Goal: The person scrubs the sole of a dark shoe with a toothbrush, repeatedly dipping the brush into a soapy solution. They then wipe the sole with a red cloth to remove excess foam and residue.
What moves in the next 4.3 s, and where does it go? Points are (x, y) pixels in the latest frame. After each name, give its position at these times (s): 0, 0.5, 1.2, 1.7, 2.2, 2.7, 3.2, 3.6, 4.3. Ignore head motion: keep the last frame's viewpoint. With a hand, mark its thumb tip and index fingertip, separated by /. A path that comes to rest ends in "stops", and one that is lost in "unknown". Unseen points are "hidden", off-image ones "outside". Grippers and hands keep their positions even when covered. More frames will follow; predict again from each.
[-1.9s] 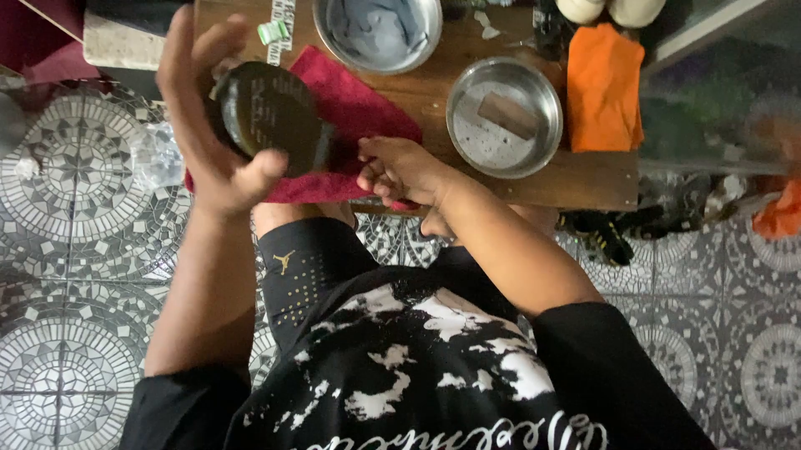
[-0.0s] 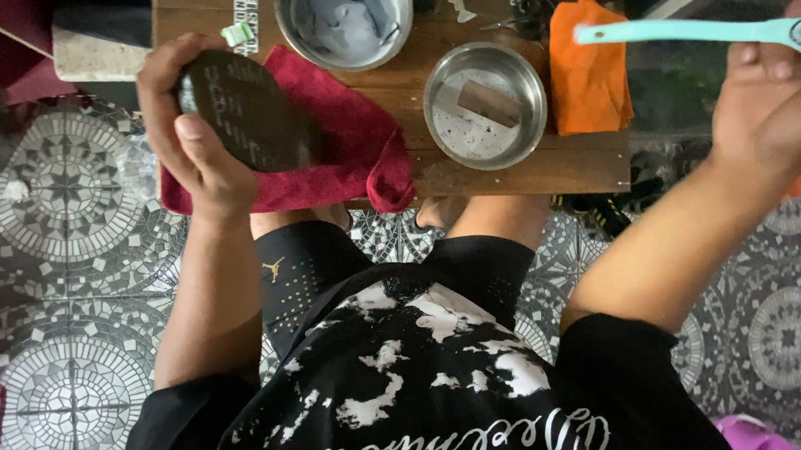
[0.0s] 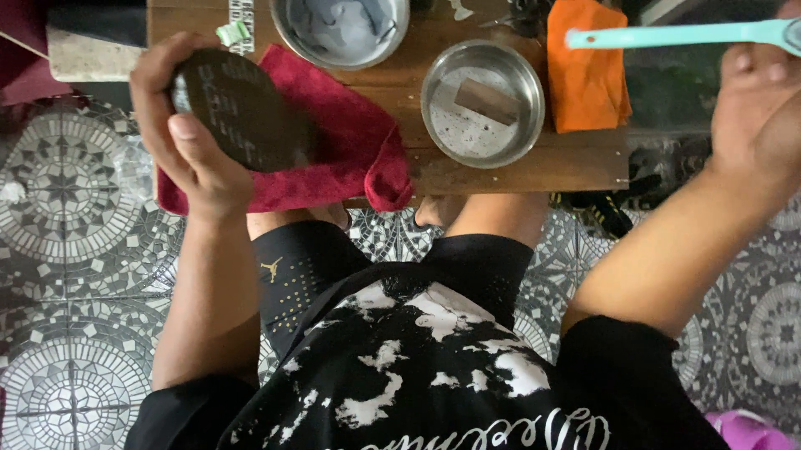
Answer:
dark boot with ridged sole: (243, 111) (253, 98) (255, 101) (258, 101) (256, 102) (246, 106) (247, 107) (259, 102) (258, 95)
mint green scrub brush: (695, 35) (615, 174) (595, 131) (530, 137) (493, 133) (501, 120) (519, 112) (511, 118) (466, 117)
left hand: (177, 125)/(193, 49) (192, 104)/(203, 32) (188, 109)/(200, 36) (193, 113)/(202, 39) (192, 116)/(200, 41) (176, 127)/(191, 46) (170, 126)/(194, 47) (190, 103)/(204, 47) (187, 98)/(191, 45)
right hand: outside (664, 131)/(611, 115) (609, 124)/(587, 156) (538, 148)/(508, 121) (511, 152)/(485, 133) (525, 138)/(495, 113) (540, 135)/(520, 106) (522, 147)/(513, 107) (475, 149)/(471, 109)

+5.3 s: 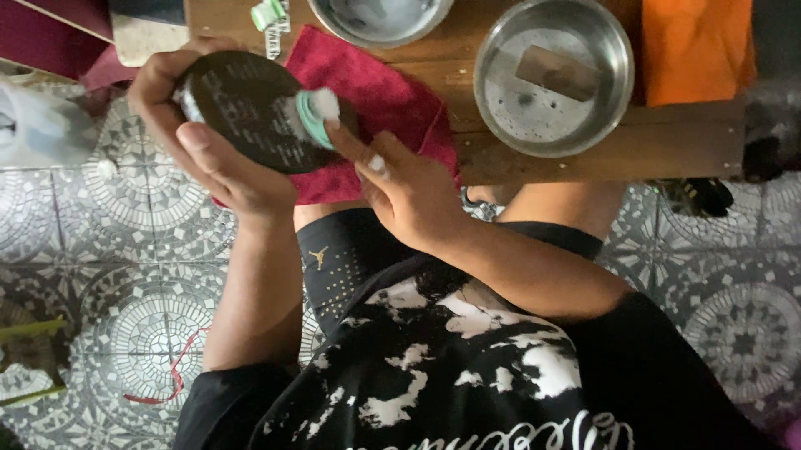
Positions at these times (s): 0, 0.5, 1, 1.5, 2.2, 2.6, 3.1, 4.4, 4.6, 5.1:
dark boot with ridged sole: (257, 112) (249, 106) (246, 111) (241, 117) (256, 129) (245, 133) (244, 127) (225, 148) (219, 147) (223, 138)
mint green scrub brush: (319, 127) (286, 140) (301, 106) (309, 128) (323, 102) (283, 84) (323, 119) (331, 145) (327, 167) (320, 153)
left hand: (189, 135)/(193, 68) (179, 128)/(187, 60) (176, 127)/(187, 66) (174, 140)/(177, 74) (190, 159)/(198, 94) (187, 159)/(199, 88) (175, 155)/(200, 81) (173, 180)/(193, 102) (160, 175)/(185, 100) (166, 174)/(180, 87)
right hand: (362, 175)/(337, 133) (341, 186)/(308, 150) (359, 165)/(322, 114) (360, 182)/(326, 138) (367, 155)/(332, 95) (350, 159)/(304, 96) (372, 172)/(336, 128) (362, 182)/(334, 143) (361, 207)/(336, 172) (358, 193)/(324, 158)

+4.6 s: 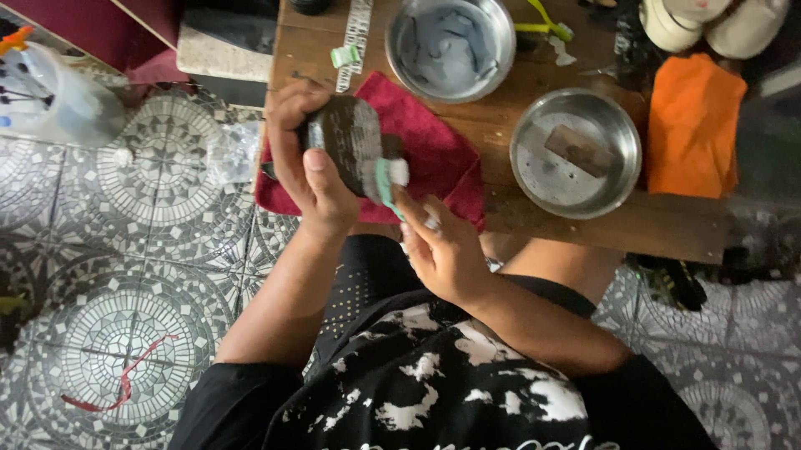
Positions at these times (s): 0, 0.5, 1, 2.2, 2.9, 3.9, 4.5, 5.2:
mint green scrub brush: (387, 188) (389, 174) (384, 162) (382, 129) (389, 138) (350, 104) (334, 137) (359, 152)
left hand: (310, 156)/(324, 108) (305, 157)/(320, 97) (304, 154)/(319, 94) (304, 149)/(314, 93) (306, 153)/(317, 95) (303, 145)/(313, 88) (299, 141)/(317, 94) (301, 143)/(319, 94)
right hand: (406, 228)/(395, 193) (411, 214)/(394, 178) (407, 204)/(390, 171) (409, 177)/(386, 135) (414, 183)/(396, 144) (387, 155)/(351, 98) (380, 192)/(350, 143) (390, 199)/(372, 160)

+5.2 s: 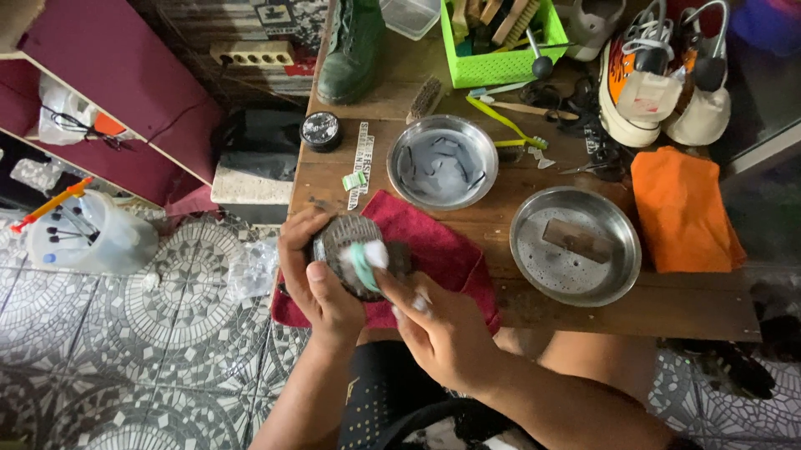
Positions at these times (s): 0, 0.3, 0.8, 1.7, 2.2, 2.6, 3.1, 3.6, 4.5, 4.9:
mint green scrub brush: (365, 267) (397, 246) (402, 257) (361, 277) (356, 252) (398, 245) (405, 258) (402, 279) (355, 231) (398, 243)
right hand: (398, 308)/(378, 274) (415, 280)/(400, 243) (419, 294)/(407, 251) (390, 320)/(369, 279) (392, 303)/(370, 260) (420, 281)/(405, 249) (427, 298)/(409, 267) (422, 315)/(405, 281) (388, 272)/(364, 233) (416, 274)/(399, 237)

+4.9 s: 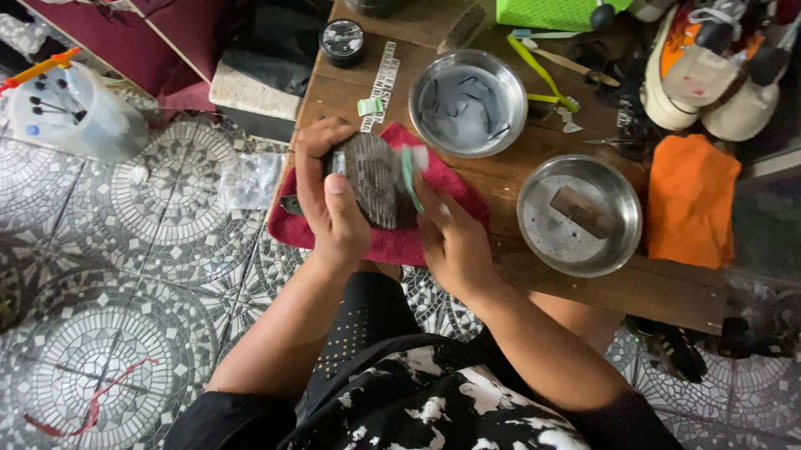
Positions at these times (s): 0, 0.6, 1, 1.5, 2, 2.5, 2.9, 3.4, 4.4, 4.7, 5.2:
dark boot with ridged sole: (370, 180) (365, 186) (368, 188) (365, 190) (374, 196) (373, 191) (377, 190) (372, 192) (340, 203) (339, 200) (346, 200)
mint green scrub brush: (411, 181) (409, 183) (411, 213) (399, 215) (381, 164) (390, 200) (389, 195) (398, 201) (404, 236) (403, 216) (404, 241)
left hand: (329, 183)/(347, 135) (320, 191)/(341, 141) (322, 191)/(340, 141) (316, 197)/(338, 146) (328, 193)/(351, 142) (333, 198)/(354, 146) (328, 193)/(348, 139) (322, 199)/(344, 147) (303, 203)/(332, 158) (300, 193)/(329, 149) (307, 194)/(334, 147)
right hand: (422, 215)/(414, 175) (418, 219)/(408, 181) (421, 249)/(411, 217) (414, 256)/(404, 226) (412, 212)/(392, 176) (408, 239)/(389, 201) (409, 238)/(398, 201) (412, 236)/(402, 200) (410, 273)/(404, 232) (405, 251)/(400, 208) (406, 275)/(401, 233)

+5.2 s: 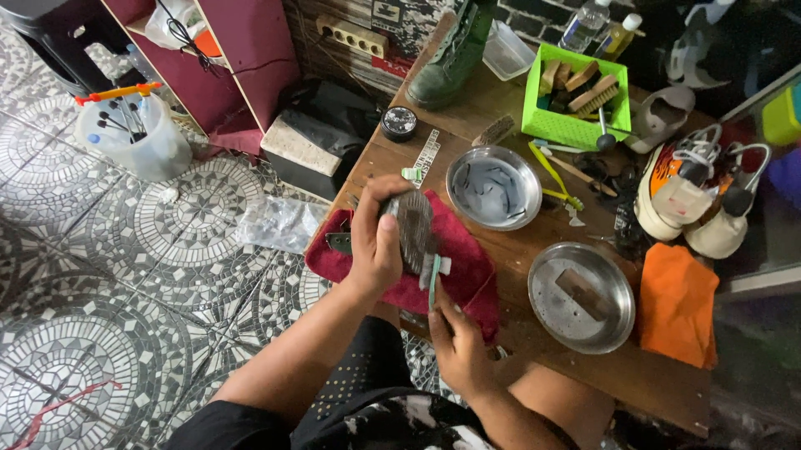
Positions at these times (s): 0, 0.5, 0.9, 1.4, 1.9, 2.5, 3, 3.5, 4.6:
dark boot with ridged sole: (409, 230) (414, 236) (429, 232) (497, 252) (496, 249) (494, 253) (460, 245) (448, 243) (431, 249)
mint green scrub brush: (434, 281) (441, 260) (443, 312) (596, 321) (578, 318) (574, 287) (461, 264) (454, 270) (459, 286)
left hand: (385, 217)/(406, 189) (388, 229)/(407, 198) (425, 232)/(421, 191) (483, 238)/(482, 202) (483, 228)/(486, 202) (471, 236)/(477, 205) (439, 237)/(438, 197) (423, 239)/(421, 196) (399, 247)/(405, 205)
right hand: (432, 312)/(433, 274) (440, 290)/(440, 257) (452, 345)/(444, 310) (614, 353)/(594, 316) (600, 343)/(573, 319) (585, 328)/(577, 287) (462, 294)/(463, 264) (453, 302)/(457, 273) (454, 310)/(457, 279)

